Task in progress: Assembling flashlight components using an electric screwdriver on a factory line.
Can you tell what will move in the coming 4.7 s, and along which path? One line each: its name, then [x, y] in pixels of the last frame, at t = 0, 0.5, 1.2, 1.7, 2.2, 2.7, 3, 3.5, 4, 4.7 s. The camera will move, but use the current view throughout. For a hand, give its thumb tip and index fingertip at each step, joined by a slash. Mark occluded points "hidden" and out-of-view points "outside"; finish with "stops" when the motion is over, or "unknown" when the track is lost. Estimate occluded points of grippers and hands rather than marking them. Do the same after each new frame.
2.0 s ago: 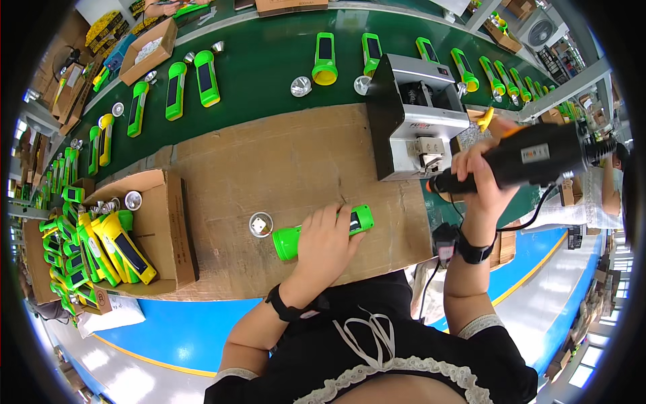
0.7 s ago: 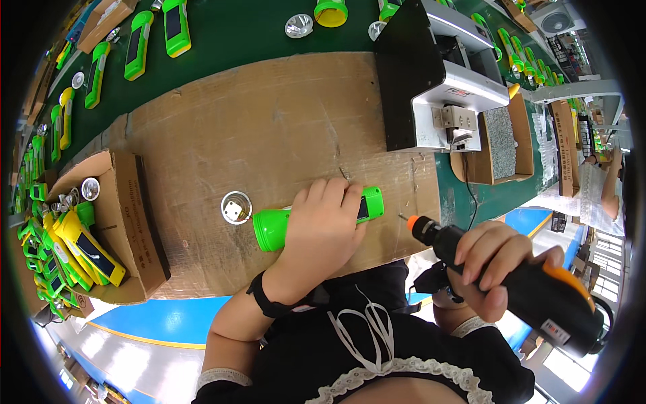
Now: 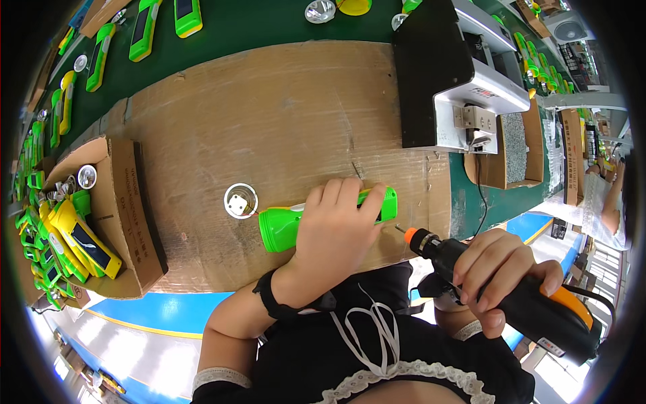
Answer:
black and orange electric screwdriver: [510, 294] [525, 294] [594, 194] [520, 302] [507, 294] [506, 297] [508, 296] [513, 287] [505, 305] [504, 292]
left hand: [378, 222]/[381, 188] [388, 244]/[402, 231] [426, 196]/[422, 164] [378, 215]/[377, 187] [376, 216]/[376, 185] [381, 220]/[377, 187] [380, 218]/[378, 185] stops
right hand: [481, 319]/[557, 285] [502, 329]/[572, 291] [561, 159]/[596, 125] [480, 314]/[561, 285] [463, 305]/[550, 272] [476, 316]/[563, 282] [470, 304]/[554, 271] [465, 295]/[548, 255] [449, 301]/[520, 276] [441, 279]/[506, 249]

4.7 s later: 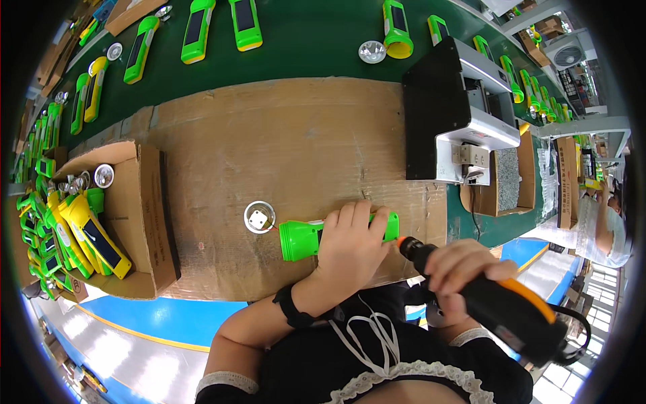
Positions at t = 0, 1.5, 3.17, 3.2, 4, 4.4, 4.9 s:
black and orange electric screwdriver: [490, 300] [514, 286] [548, 265] [538, 279] [459, 334] [461, 331] [442, 326]
green solar flashlight: [340, 234] [339, 239] [355, 227] [353, 229] [347, 230] stops
left hand: [385, 243]/[387, 212] [382, 243]/[385, 217] [338, 240]/[335, 211] [340, 239]/[336, 210] [335, 235]/[338, 208] stops
right hand: [436, 291]/[490, 263] [478, 288]/[534, 241] [522, 264]/[564, 213] [515, 284]/[560, 231] [407, 326]/[490, 285] [406, 319]/[482, 279] [370, 296]/[416, 286]

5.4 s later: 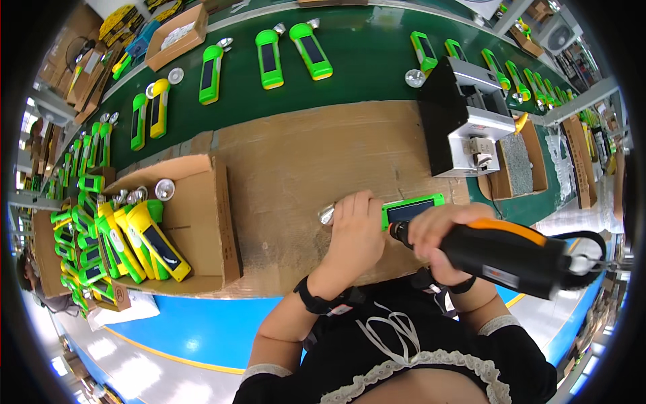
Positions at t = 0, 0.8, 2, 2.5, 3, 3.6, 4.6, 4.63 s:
black and orange electric screwdriver: [485, 252] [562, 177] [468, 217] [489, 210] [553, 256] [535, 248] [551, 162] [551, 172]
green solar flashlight: [392, 215] [405, 212] [387, 219] [399, 224] [389, 50] [405, 56] stops
green solar flashlight: [270, 59] [270, 59] [270, 59] [270, 59] [270, 59] [269, 57] [339, 235] [342, 239]
green solar flashlight: [312, 52] [312, 52] [312, 52] [312, 52] [312, 52] [298, 55] [367, 212] [372, 211]
left hand: [381, 228]/[381, 207] [382, 234]/[378, 207] [383, 228]/[379, 204] [373, 227]/[367, 202] [376, 72]/[351, 66] [301, 84]/[272, 78] [321, 242]/[328, 230] [329, 249]/[336, 233]
right hand: [425, 252]/[460, 216] [530, 164]/[553, 130] [403, 223]/[431, 185] [424, 221]/[444, 174] [523, 246]/[554, 217] [504, 238]/[534, 211] [516, 168]/[532, 131] [516, 176]/[532, 139]

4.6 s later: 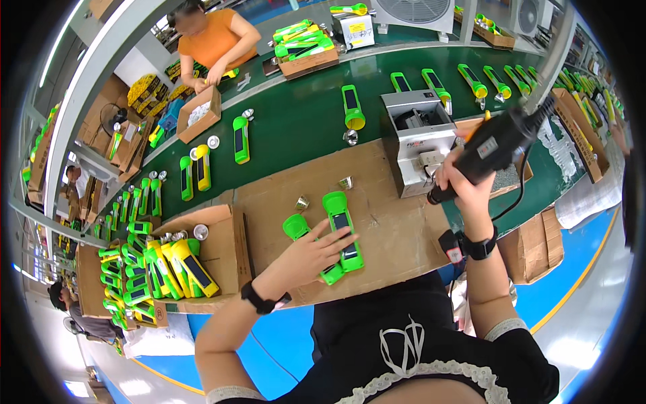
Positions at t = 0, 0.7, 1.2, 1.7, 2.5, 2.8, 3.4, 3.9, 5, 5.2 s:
black and orange electric screwdriver: [487, 151] [479, 249] [458, 250] [437, 248] [517, 168] [475, 141] [485, 232] [474, 236] [439, 217] [517, 185]
green solar flashlight: [313, 249] [359, 254] [360, 254] [362, 252] [370, 253] [366, 257] [364, 255] [365, 258] [362, 265] [374, 251]
green solar flashlight: [343, 231] [354, 219] stops
left hand: [322, 267]/[325, 254] [398, 257]/[378, 236] [400, 260]/[380, 235] [392, 255]/[374, 237] [397, 264]/[392, 242] [395, 267]/[389, 246] [397, 263]/[392, 243] [396, 266]/[392, 244] [394, 265]/[385, 242] [394, 267]/[386, 243]
right hand: [446, 170]/[456, 131] [441, 254]/[467, 211] [412, 257]/[431, 226] [398, 257]/[405, 225] [472, 163]/[496, 131] [438, 151]/[456, 118] [432, 245]/[454, 197] [419, 242]/[435, 201] [401, 233]/[413, 188] [458, 183]/[493, 136]

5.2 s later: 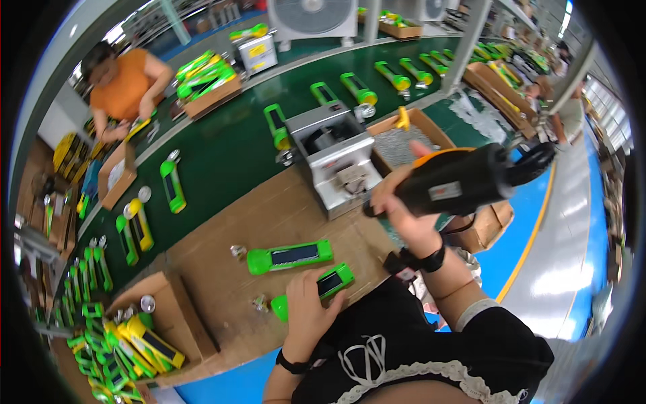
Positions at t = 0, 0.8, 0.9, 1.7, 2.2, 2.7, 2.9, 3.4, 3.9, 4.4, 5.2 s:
black and orange electric screwdriver: [444, 185] [391, 256] [378, 301] [346, 304] [342, 302] [432, 154] [410, 151] [375, 290] [338, 282] [308, 281] [450, 217]
green solar flashlight: [313, 292] [304, 296] [303, 295] [300, 298] [295, 300] [308, 295] [310, 295] [306, 298] [300, 301] [300, 306] [234, 143]
left hand: [341, 294]/[324, 275] [315, 305]/[296, 287] [315, 304]/[295, 287] [311, 302]/[299, 285] [309, 302]/[295, 286] [313, 305]/[293, 290] [312, 307]/[292, 292] [313, 307]/[295, 291] [316, 305]/[296, 290] [313, 304]/[292, 287] [247, 167]/[225, 167]
right hand: [379, 203]/[407, 142] [356, 273]/[367, 210] [343, 314]/[352, 264] [311, 317]/[309, 295] [305, 315]/[292, 293] [386, 160]/[411, 119] [370, 161]/[388, 121] [339, 304]/[348, 245] [298, 300]/[300, 257] [287, 314]/[269, 291] [400, 240]/[419, 190]

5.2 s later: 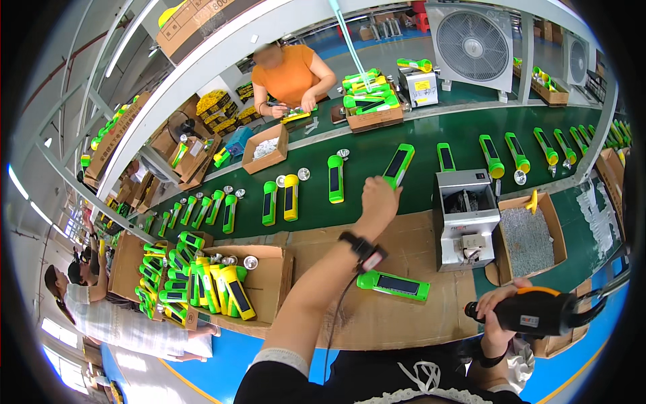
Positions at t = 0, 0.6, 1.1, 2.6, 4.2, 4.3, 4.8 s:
black and orange electric screwdriver: [527, 312] [539, 296] [522, 230] [481, 301] [477, 302] [477, 299] [467, 282]
green solar flashlight: [394, 286] [394, 286] [394, 286] [406, 297] [394, 315] stops
green solar flashlight: [336, 179] [324, 182] [307, 268] [302, 275] stops
left hand: [399, 193]/[380, 185] [325, 197]/[324, 182] [334, 292]/[329, 267] [413, 311]/[411, 287] [426, 319]/[423, 300] stops
right hand: [484, 312]/[518, 278] [505, 285]/[539, 255] [490, 237]/[509, 201] [445, 301]/[465, 278] [436, 303]/[456, 273] [435, 301]/[453, 272] [431, 290]/[438, 273]

